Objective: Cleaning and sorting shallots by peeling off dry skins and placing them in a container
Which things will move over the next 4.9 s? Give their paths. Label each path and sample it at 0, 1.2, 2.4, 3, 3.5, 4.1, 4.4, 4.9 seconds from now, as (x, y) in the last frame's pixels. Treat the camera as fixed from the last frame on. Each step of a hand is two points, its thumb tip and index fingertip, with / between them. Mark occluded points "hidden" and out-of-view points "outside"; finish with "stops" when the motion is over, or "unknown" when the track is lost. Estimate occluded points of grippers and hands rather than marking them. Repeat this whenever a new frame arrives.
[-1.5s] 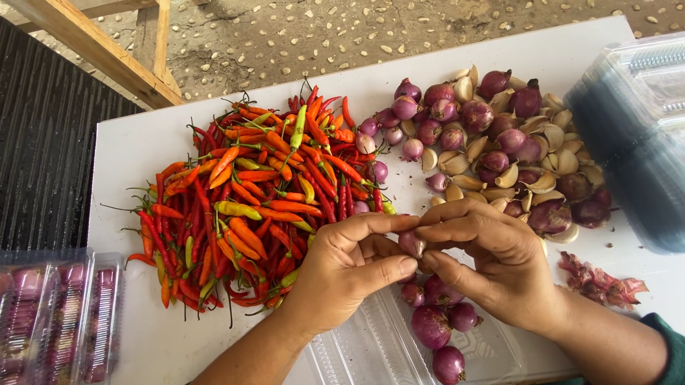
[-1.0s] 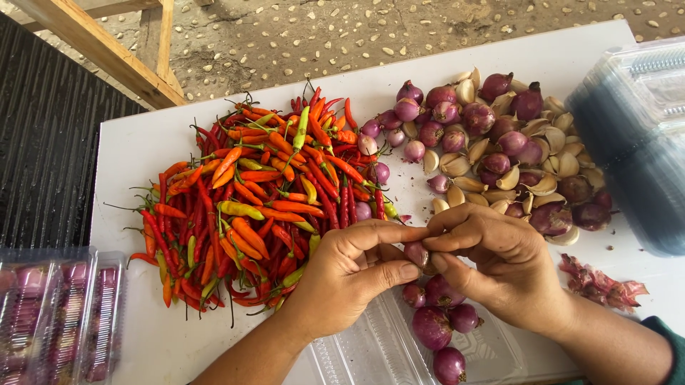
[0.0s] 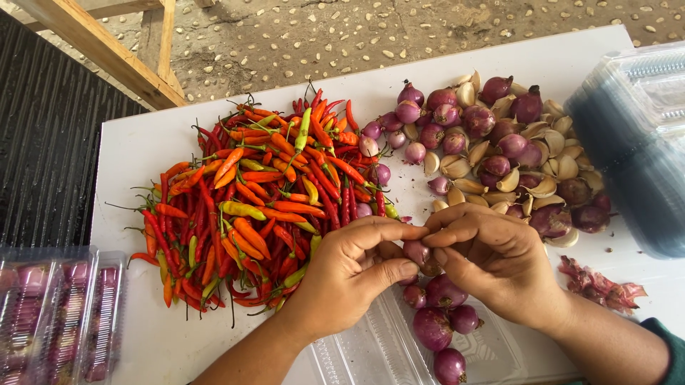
small reddish-purple shallot: (416, 251) (413, 253) (412, 245) (412, 248) (403, 245) (415, 252) (404, 249) (404, 236)
left hand: (415, 268)/(423, 231) (418, 262)/(421, 238) (418, 265)/(416, 232) (418, 266)/(419, 234) (408, 257)/(403, 240) (424, 273)/(416, 249) (415, 272)/(411, 228) (403, 248)/(407, 223)
right hand: (439, 255)/(432, 248) (434, 256)/(435, 254) (429, 254)/(423, 225) (432, 254)/(425, 237) (422, 253)/(422, 244) (446, 250)/(443, 249) (444, 234)/(444, 238) (445, 211)/(449, 215)

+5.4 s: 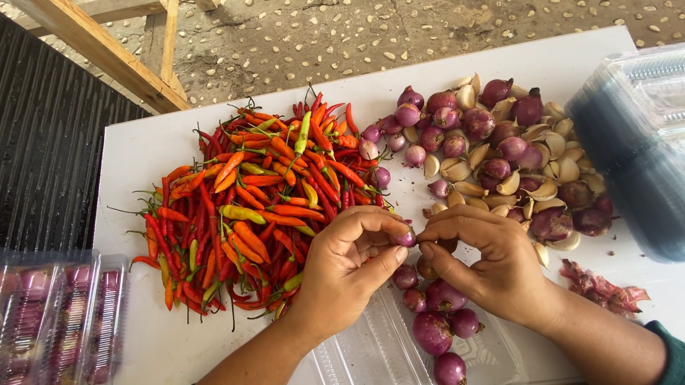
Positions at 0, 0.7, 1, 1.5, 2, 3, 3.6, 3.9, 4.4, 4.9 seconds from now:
small reddish-purple shallot: (405, 237) (407, 246) (410, 245) (413, 247) (406, 244) (404, 254) (405, 250) (409, 252) (407, 252) (406, 245)
left hand: (404, 251)/(403, 233) (405, 257)/(406, 238) (414, 256)/(408, 242) (407, 258)/(406, 239) (408, 268)/(414, 228) (410, 261)/(410, 247) (416, 268)/(407, 245) (417, 273)/(412, 245) (409, 272)/(411, 245) (412, 265)/(409, 233)
right hand: (424, 247)/(419, 238) (431, 253)/(430, 253) (428, 250)/(431, 258) (433, 252)/(435, 260) (450, 212)/(459, 205) (421, 255)/(416, 256) (424, 254)/(425, 251) (429, 257)/(431, 263) (450, 225)/(451, 233) (450, 213)/(432, 209)

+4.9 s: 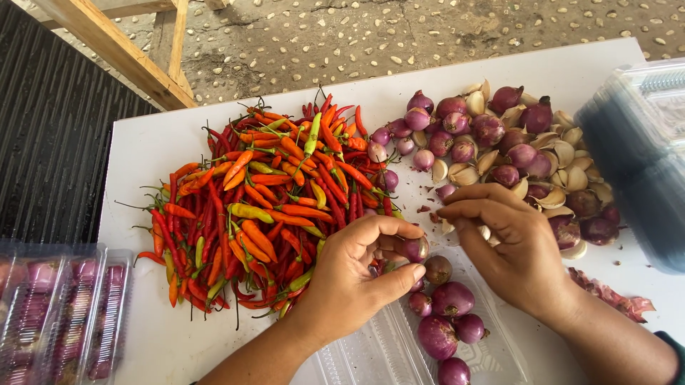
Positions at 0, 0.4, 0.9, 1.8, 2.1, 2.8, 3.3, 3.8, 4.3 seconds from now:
small reddish-purple shallot: (415, 249) (416, 253) (417, 255) (421, 256) (420, 256) (419, 261) (411, 242) (418, 252) (424, 260)
left hand: (421, 269)/(418, 237) (421, 270)/(427, 237) (420, 272)/(429, 241) (428, 277)/(431, 240) (427, 277)/(426, 239) (421, 277)/(422, 247) (410, 260)/(416, 235) (420, 270)/(416, 247) (427, 277)/(425, 258)
right hand: (459, 218)/(441, 214) (432, 263)/(432, 246) (432, 266)/(433, 252) (439, 268)/(435, 251) (442, 255)/(435, 248) (440, 263)/(439, 255) (445, 233)/(447, 212) (439, 255)/(430, 237) (450, 256)/(431, 240)

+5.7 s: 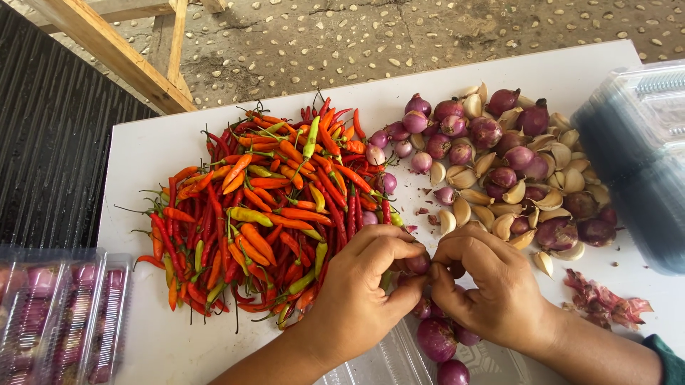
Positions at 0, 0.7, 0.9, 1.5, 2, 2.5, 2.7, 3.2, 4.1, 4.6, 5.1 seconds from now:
small reddish-purple shallot: (416, 262) (411, 254) (410, 251) (417, 259) (414, 254) (418, 257) (411, 247) (420, 260) (418, 251) (421, 256) (424, 256)
left hand: (416, 275)/(419, 255) (417, 271)/(418, 241) (415, 267)/(413, 237) (422, 277)/(419, 249) (411, 265)/(421, 244) (419, 272)/(425, 243) (411, 263)/(409, 238) (422, 274)/(423, 257) (416, 263)/(426, 237) (420, 271)/(427, 242) (420, 272)/(429, 242)
right hand: (437, 265)/(439, 261) (450, 236)/(437, 230) (433, 260)/(432, 243) (451, 230)/(454, 221) (429, 263)/(434, 256) (439, 242)/(436, 235) (452, 247)/(437, 241) (436, 257)/(443, 250) (432, 264)/(431, 245) (431, 269)/(426, 251) (440, 259)/(429, 251)

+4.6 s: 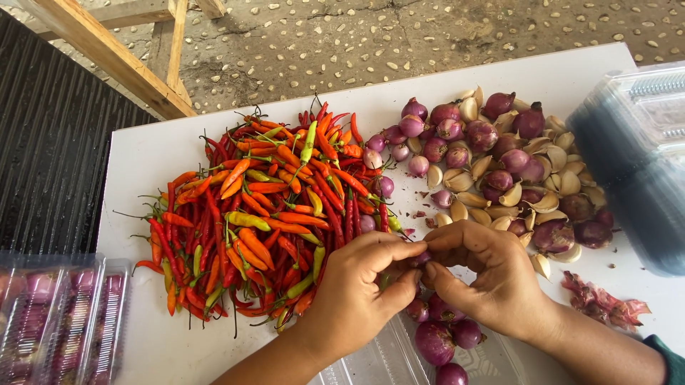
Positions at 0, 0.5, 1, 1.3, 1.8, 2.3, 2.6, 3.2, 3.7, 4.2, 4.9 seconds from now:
small reddish-purple shallot: (418, 258) (421, 258) (408, 251) (417, 264) (404, 248) (406, 252) (407, 257) (408, 253) (414, 259) (408, 256) (415, 261)
left hand: (418, 272)/(424, 243) (418, 274)/(426, 244) (410, 266)/(408, 242) (410, 275)/(421, 257) (412, 262)/(405, 240) (414, 269)/(411, 250) (415, 269)/(411, 252) (416, 269)/(411, 245) (416, 271)/(418, 252) (411, 267)/(408, 252) (426, 273)/(416, 262)
right hand: (429, 270)/(424, 252) (438, 260)/(427, 253) (426, 261)/(427, 252) (444, 239)/(447, 237) (430, 258)/(428, 242) (438, 247)/(437, 235) (426, 257)/(429, 252) (429, 263)/(423, 241) (428, 268)/(427, 252) (422, 264)/(427, 255) (426, 268)/(415, 249)

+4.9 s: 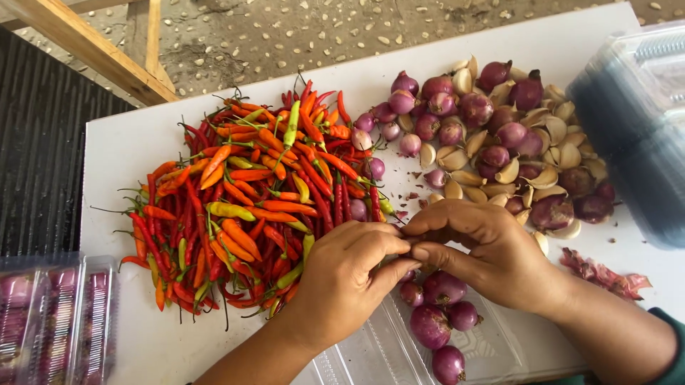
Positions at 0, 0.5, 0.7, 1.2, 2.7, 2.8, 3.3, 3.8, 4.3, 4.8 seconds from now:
small reddish-purple shallot: (407, 246) (482, 352) (485, 344) stops
small pale purple shallot: (436, 178) (436, 178) (436, 178) (436, 178) (410, 244) (411, 244) (429, 264) (499, 359) (482, 348) (468, 340)
left hand: (417, 259)/(406, 248) (433, 331)/(421, 283) (436, 331)/(419, 285) (437, 335)/(419, 287) (417, 258)/(405, 233) (412, 253)/(406, 240) (397, 242)/(388, 240) (442, 340)/(429, 320) (440, 343)/(425, 317) (409, 289)/(401, 278)
right hand: (418, 253)/(406, 234) (490, 383)/(477, 363) (463, 315)/(454, 319) (522, 154)/(523, 139) (423, 262)/(418, 246) (420, 262)/(415, 246) (445, 277)/(442, 271) (501, 380)/(490, 370) (474, 360)/(477, 373) (459, 259)/(463, 252)

